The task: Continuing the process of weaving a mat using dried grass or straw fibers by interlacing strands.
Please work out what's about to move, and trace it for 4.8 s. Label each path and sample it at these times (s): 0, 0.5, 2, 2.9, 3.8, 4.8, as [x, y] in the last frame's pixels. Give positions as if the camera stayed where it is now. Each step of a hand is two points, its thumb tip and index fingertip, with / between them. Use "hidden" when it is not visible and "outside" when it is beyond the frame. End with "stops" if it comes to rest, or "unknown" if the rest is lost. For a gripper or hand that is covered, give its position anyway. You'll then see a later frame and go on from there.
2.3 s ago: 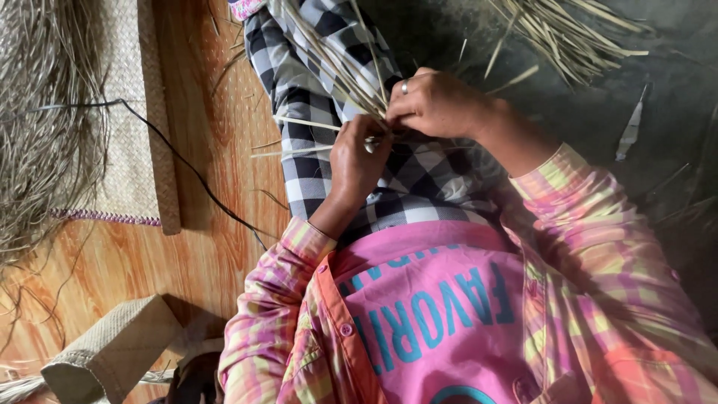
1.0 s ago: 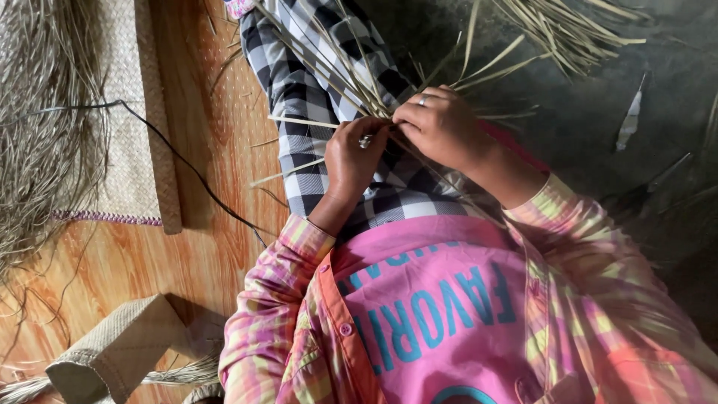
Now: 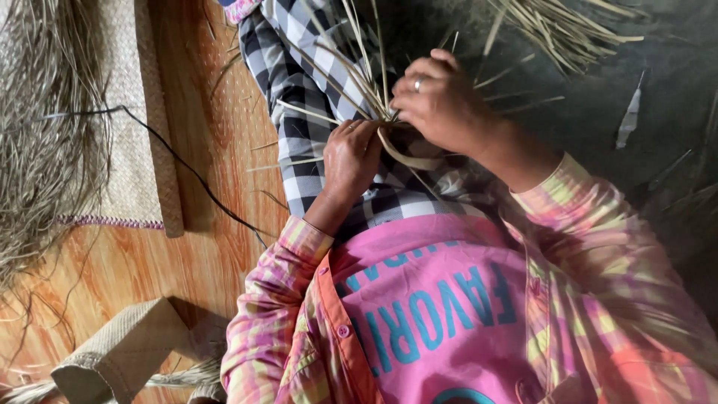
partly woven straw bundle: [387, 121] [387, 127] [379, 126] [384, 127] [382, 129] [374, 131]
right hand: [401, 109]/[396, 109] [402, 158]/[410, 162] [385, 131]/[382, 130] [395, 146]/[389, 148] [387, 100]/[390, 103] [369, 126]/[375, 129]

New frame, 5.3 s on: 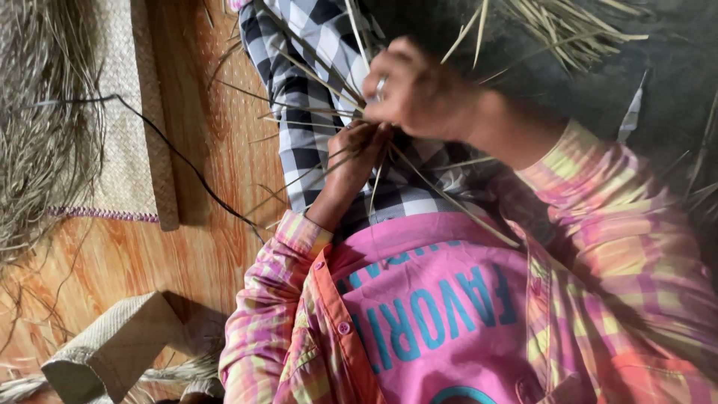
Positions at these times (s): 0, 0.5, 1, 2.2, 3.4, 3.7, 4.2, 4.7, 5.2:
right hand: [379, 98]/[379, 103] [376, 88]/[377, 73] [412, 155]/[411, 153] [414, 121]/[401, 116] [409, 91]/[399, 95] [379, 88]/[358, 86] [403, 143]/[416, 143] [386, 121]/[378, 117] [365, 105]/[367, 100]

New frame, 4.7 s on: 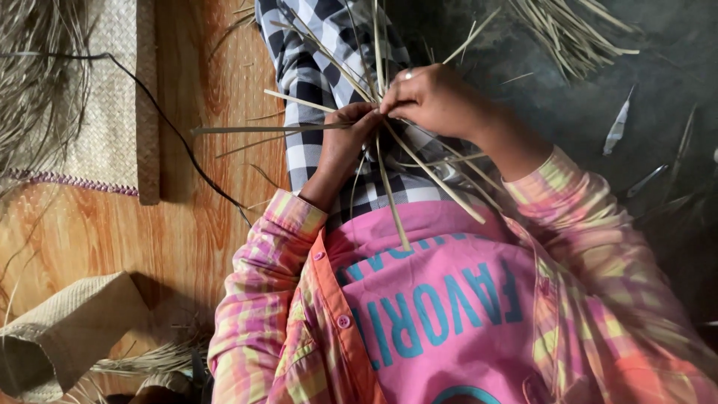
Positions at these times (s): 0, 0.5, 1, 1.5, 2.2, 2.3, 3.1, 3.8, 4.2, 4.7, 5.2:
partly woven straw bundle: [380, 110] [385, 109] [389, 108] [388, 105] [399, 114] [397, 113] [387, 85] [380, 108] [397, 103] [408, 73] [397, 84]
left hand: [377, 114]/[383, 111] [380, 115]/[386, 115] [382, 111]/[387, 110] [391, 106]/[385, 107] [394, 110]/[387, 109] [392, 103]/[383, 109] [396, 98]/[400, 98] [350, 26]/outside [353, 88]/[364, 44] [394, 102]/[382, 90] [375, 91]/[381, 109]
right hand: [394, 114]/[386, 109] [374, 95]/[377, 90] [407, 130]/[400, 130] [399, 132]/[389, 126] [392, 153]/[410, 111] [386, 153]/[411, 110] [384, 103]/[408, 114] [395, 111]/[409, 140] [411, 100]/[422, 133] [402, 86]/[416, 113] [397, 97]/[413, 136]

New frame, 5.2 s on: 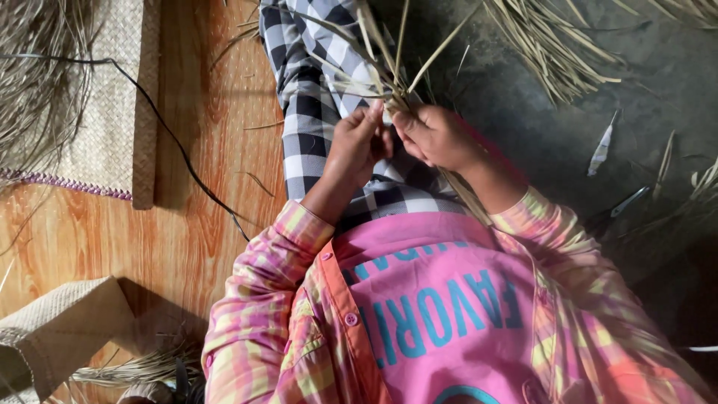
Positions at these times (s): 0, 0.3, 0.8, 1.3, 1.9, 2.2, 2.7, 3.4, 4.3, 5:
partly woven straw bundle: [397, 99] [411, 81] [393, 76] [374, 98] [380, 113] [379, 121] [383, 119] [393, 112] [391, 128] [393, 129]
left hand: [376, 105]/[380, 121] [423, 159]/[433, 152] [415, 119]/[399, 135] [341, 90]/[378, 74] [358, 92]/[376, 62] [313, 51]/[329, 63] [286, 50]/[313, 66] [375, 142]/[371, 62] [395, 143]/[395, 121] [399, 152]/[393, 137]
right hand: [397, 111]/[410, 148] [411, 93]/[426, 84] [407, 85]/[410, 56] [399, 90]/[387, 72] [391, 136]/[389, 147] [398, 137]/[398, 145] [399, 143]/[410, 136] [399, 121]/[419, 131] [409, 133]/[408, 120] [413, 123]/[412, 123]

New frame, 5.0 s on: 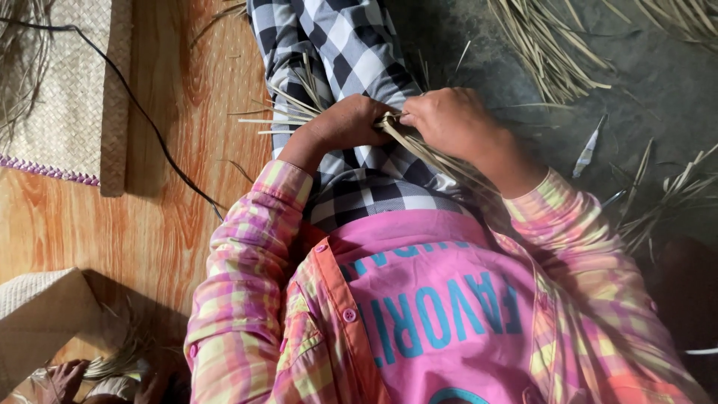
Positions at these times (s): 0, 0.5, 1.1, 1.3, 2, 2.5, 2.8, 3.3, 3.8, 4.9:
partly woven straw bundle: [387, 121] [393, 125] [390, 111] [402, 115] [402, 112] [407, 122] [400, 121] [408, 123] [414, 105] [400, 108]
left hand: [392, 145]/[386, 129] [396, 145]/[376, 133] [354, 139]/[379, 42] [412, 149]/[426, 89] [407, 131]/[401, 91] [389, 118]/[392, 108] [341, 87]/[333, 85] [224, 39]/[217, 39] [405, 131]/[407, 132] [385, 107]/[385, 95]
right hand: [408, 116]/[407, 116] [398, 153]/[406, 110] [416, 126]/[420, 120] [413, 135]/[413, 126] [409, 128]/[418, 116] [406, 147]/[412, 105] [413, 136]/[436, 138] [423, 142]/[442, 149] [417, 125]/[438, 140] [412, 129]/[422, 130]

